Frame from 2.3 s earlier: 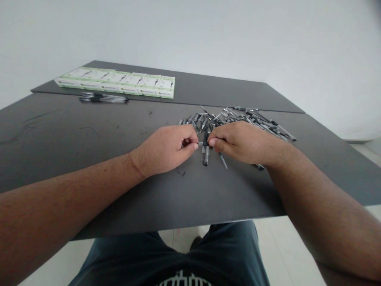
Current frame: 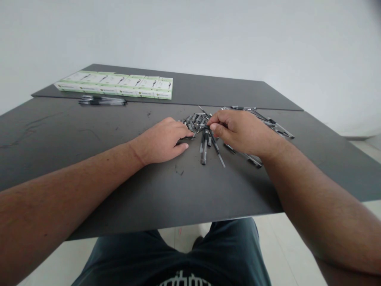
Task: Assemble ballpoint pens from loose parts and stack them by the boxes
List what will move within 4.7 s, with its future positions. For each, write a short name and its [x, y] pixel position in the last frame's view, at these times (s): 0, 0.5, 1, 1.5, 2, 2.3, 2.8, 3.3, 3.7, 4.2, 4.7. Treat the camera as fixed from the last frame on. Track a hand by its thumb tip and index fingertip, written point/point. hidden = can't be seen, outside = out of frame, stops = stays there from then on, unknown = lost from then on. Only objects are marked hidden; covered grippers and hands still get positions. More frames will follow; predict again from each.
clear pen barrel with black grip: [207, 126] [207, 127] [207, 128] [207, 128] [207, 129] [207, 128] [207, 129] [207, 129] [207, 130] [208, 134] [206, 139]
silver cone pen tip: hidden hidden hidden [182, 137] [182, 137] [182, 137] [180, 139] [184, 138] [187, 136] [191, 134] [193, 138]
left hand: [186, 145]/[193, 139] [192, 148]/[195, 139] [183, 140]/[189, 142] [174, 144]/[185, 138] [162, 139]/[170, 137] [169, 131]/[175, 128] [178, 138]/[185, 142] [180, 143]/[182, 145] [179, 142]/[179, 146] [185, 136]/[186, 136] [187, 139]/[188, 140]
right hand: [211, 126]/[206, 128] [211, 127]/[205, 128] [211, 129]/[206, 129] [211, 129]/[205, 128] [211, 129]/[205, 129] [211, 130]/[206, 128] [211, 131]/[206, 130] [211, 130]/[206, 130] [210, 132]/[205, 132] [211, 137]/[207, 139] [209, 141]/[204, 142]

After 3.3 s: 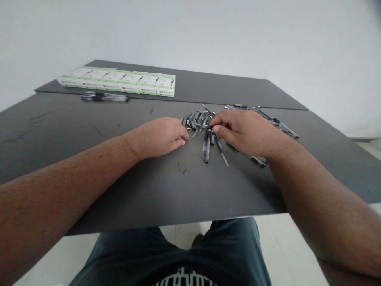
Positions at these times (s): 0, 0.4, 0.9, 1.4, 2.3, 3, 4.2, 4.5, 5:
clear pen barrel with black grip: [210, 127] [210, 128] [211, 132] [208, 137] [205, 139] stops
silver cone pen tip: [186, 135] [189, 134] [194, 132] [195, 136] [198, 139] stops
left hand: [182, 140]/[184, 142] [181, 140]/[181, 144] [188, 133]/[189, 134] [189, 137]/[190, 138] [192, 138]/[194, 140] [193, 139]/[198, 135] [193, 141]/[191, 143] stops
right hand: [214, 128]/[208, 128] [213, 130]/[208, 130] [214, 135]/[210, 137] [211, 139]/[206, 140] [208, 140]/[203, 141] [208, 140]/[202, 141] [209, 140]/[208, 145] stops

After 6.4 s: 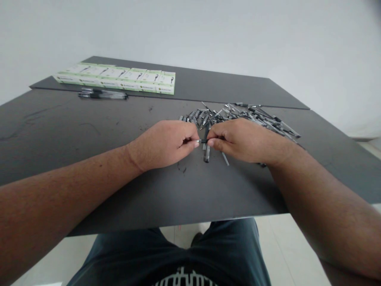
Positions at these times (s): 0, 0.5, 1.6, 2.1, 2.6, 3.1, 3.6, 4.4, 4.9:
right hand: [209, 142]/[211, 148] [208, 144]/[208, 146] [210, 141]/[209, 144] [209, 142]/[209, 145] [209, 144]/[208, 143] [209, 142]/[210, 148] [211, 146]/[207, 143] stops

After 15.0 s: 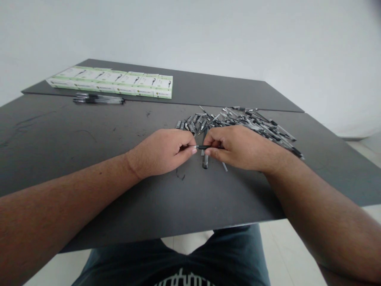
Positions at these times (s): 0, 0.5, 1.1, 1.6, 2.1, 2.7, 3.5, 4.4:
clear pen barrel with black grip: [204, 147] [203, 148] [206, 140] [206, 141] [206, 141] [206, 143] [207, 137] [205, 144]
silver cone pen tip: [196, 147] [195, 147] [197, 138] [197, 139] [197, 140] [197, 142] [197, 136] hidden
clear pen cap with black clip: hidden hidden hidden [171, 130] [173, 132] [170, 133] [186, 136] [194, 144]
left hand: [193, 149]/[190, 153] [193, 151]/[189, 153] [168, 129]/[175, 121] [176, 133]/[177, 127] [177, 135]/[178, 133] [163, 133]/[172, 123] [180, 138]/[183, 134] [189, 146]/[190, 143]
right hand: [207, 151]/[205, 151] [206, 150]/[206, 153] [210, 141]/[210, 144] [211, 142]/[210, 146] [210, 143]/[208, 145] [209, 145]/[207, 146] [211, 139]/[206, 139] [208, 145]/[202, 147]

